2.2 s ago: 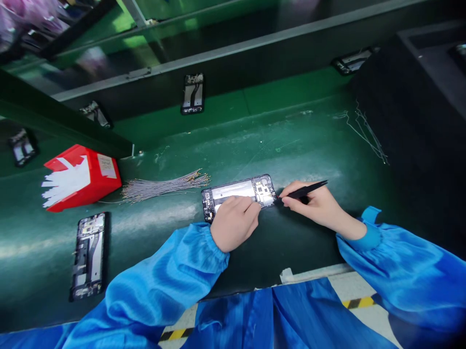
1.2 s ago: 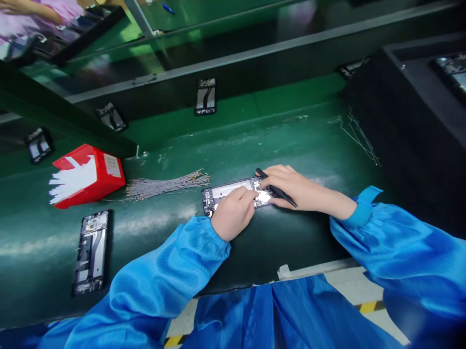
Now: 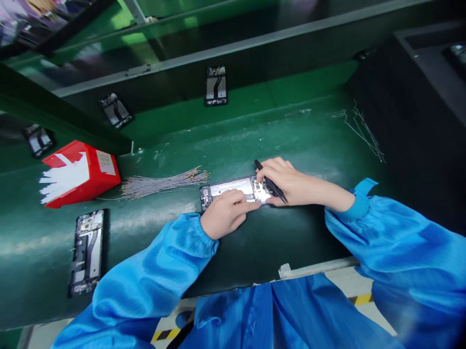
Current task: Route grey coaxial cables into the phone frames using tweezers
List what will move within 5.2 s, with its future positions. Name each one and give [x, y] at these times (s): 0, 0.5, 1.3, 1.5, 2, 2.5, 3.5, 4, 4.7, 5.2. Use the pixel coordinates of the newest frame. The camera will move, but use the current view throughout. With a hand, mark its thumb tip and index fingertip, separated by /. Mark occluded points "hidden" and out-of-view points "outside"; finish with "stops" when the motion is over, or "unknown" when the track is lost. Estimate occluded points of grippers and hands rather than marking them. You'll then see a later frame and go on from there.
black tweezers: [271, 183] [266, 182] [260, 181] [256, 185] [258, 188] [252, 188] hidden hidden [252, 194] [244, 178]
black phone frame: [237, 195] [235, 194] [233, 196] [232, 197] [231, 196] [231, 197] [200, 99] [250, 81] stops
black phone frame: [216, 85] [216, 85] [216, 85] [216, 85] [216, 85] [216, 85] [216, 85] [228, 124] [246, 180] [237, 178]
left hand: [244, 208]/[259, 206] [245, 208]/[258, 208] [244, 209]/[254, 212] [245, 209]/[254, 211] [243, 203]/[248, 206] [243, 208]/[251, 211] [208, 181]/[211, 180] unknown
right hand: [269, 197]/[262, 185] [268, 197]/[259, 183] [256, 199]/[252, 183] [257, 199]/[249, 186] [253, 193]/[250, 189] [257, 194]/[244, 188] [224, 110]/[226, 100] unknown

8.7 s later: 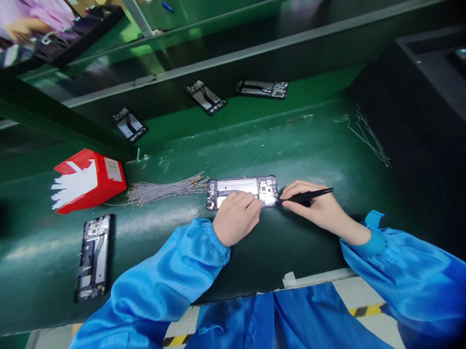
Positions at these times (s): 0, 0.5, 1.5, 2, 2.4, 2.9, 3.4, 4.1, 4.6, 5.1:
black tweezers: [307, 196] [302, 213] [280, 190] [271, 186] [274, 185] [270, 185] [268, 184] [265, 187] [264, 187] [261, 188]
black phone frame: [242, 193] [244, 193] [243, 198] [243, 194] [239, 194] [234, 191] [229, 198] [223, 201] [221, 200] [220, 200]
left hand: [259, 207]/[256, 211] [259, 208]/[256, 211] [256, 212]/[268, 210] [255, 211]/[266, 208] [249, 207]/[262, 207] [249, 208]/[261, 207] [246, 207]/[257, 209] [246, 205]/[254, 208] [245, 203]/[250, 207] [244, 203]/[250, 206]
right hand: [285, 203]/[284, 203] [283, 211]/[281, 214] [278, 200]/[264, 187] [276, 199]/[261, 184] [273, 201]/[262, 183] [272, 200]/[261, 183] [263, 201]/[259, 182] [259, 202]/[256, 188] [257, 203]/[256, 188] [257, 198]/[254, 190]

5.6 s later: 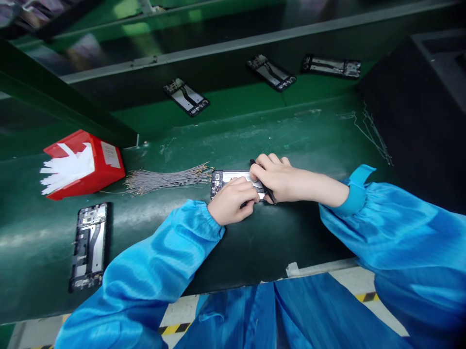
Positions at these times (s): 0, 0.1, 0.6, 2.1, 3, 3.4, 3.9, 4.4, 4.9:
black tweezers: [263, 182] [262, 182] [283, 176] [287, 217] [283, 171] [282, 171] [283, 171] [281, 175] [294, 178]
black phone frame: [245, 186] [245, 187] [258, 177] [290, 80] stops
black phone frame: [271, 73] [271, 73] [271, 73] [279, 198] [280, 197] [278, 197] [278, 196] [277, 196] [288, 201]
left hand: [250, 200]/[255, 205] [251, 201]/[256, 206] [210, 183]/[213, 172] [237, 188]/[243, 187] [249, 177]/[247, 181] [249, 178]/[246, 183] [250, 179]/[246, 184] [249, 179]/[246, 184] [243, 191]/[249, 193]
right hand: [267, 191]/[256, 180] [265, 190]/[257, 180] [275, 189]/[270, 171] [268, 201]/[264, 205] [266, 176]/[263, 175] [264, 175]/[263, 175] [265, 176]/[263, 175] [264, 178]/[262, 179] [282, 177]/[281, 180]

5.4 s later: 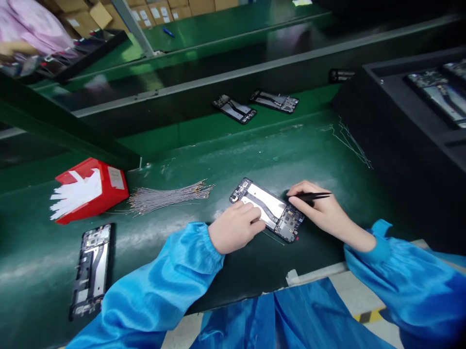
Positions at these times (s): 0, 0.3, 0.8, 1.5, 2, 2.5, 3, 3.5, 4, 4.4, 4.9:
black tweezers: [309, 196] [327, 218] [310, 200] [311, 199] [311, 201] [311, 202] [308, 214] [289, 198] [286, 195] [278, 191] [282, 191]
black phone frame: [267, 209] [266, 209] [252, 196] stops
left hand: [260, 225]/[256, 227] [270, 234]/[269, 234] [268, 212]/[266, 215] [268, 213]/[266, 215] [269, 213]/[266, 216] [268, 213]/[266, 216] [268, 213]/[265, 215] [268, 205]/[268, 208] [265, 214]/[276, 214] [270, 216]/[275, 214] [261, 210]/[271, 213]
right hand: [293, 199]/[292, 199] [308, 220]/[302, 222] [293, 202]/[289, 202] [294, 203]/[293, 206] [293, 205]/[291, 207] [293, 206]/[290, 208] [292, 215]/[288, 215] [283, 208]/[276, 199] [285, 206]/[276, 197] [282, 206]/[273, 194] [278, 207]/[274, 192]

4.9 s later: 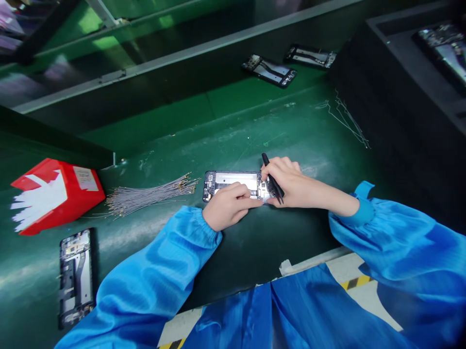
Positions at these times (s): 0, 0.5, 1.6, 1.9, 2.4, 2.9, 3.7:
black tweezers: [273, 179] [269, 178] [268, 178] [266, 177] [261, 177] [260, 180] [255, 180]
left hand: [251, 203]/[263, 204] [251, 203]/[261, 204] [249, 204]/[259, 205] [248, 202]/[256, 205] [248, 204]/[256, 207] [247, 198]/[251, 202] [248, 203]/[252, 208]
right hand: [270, 197]/[265, 182] [269, 197]/[263, 182] [266, 196]/[262, 180] [263, 197]/[261, 180] [259, 198]/[257, 181] [257, 196]/[255, 183] [255, 195]/[250, 182]

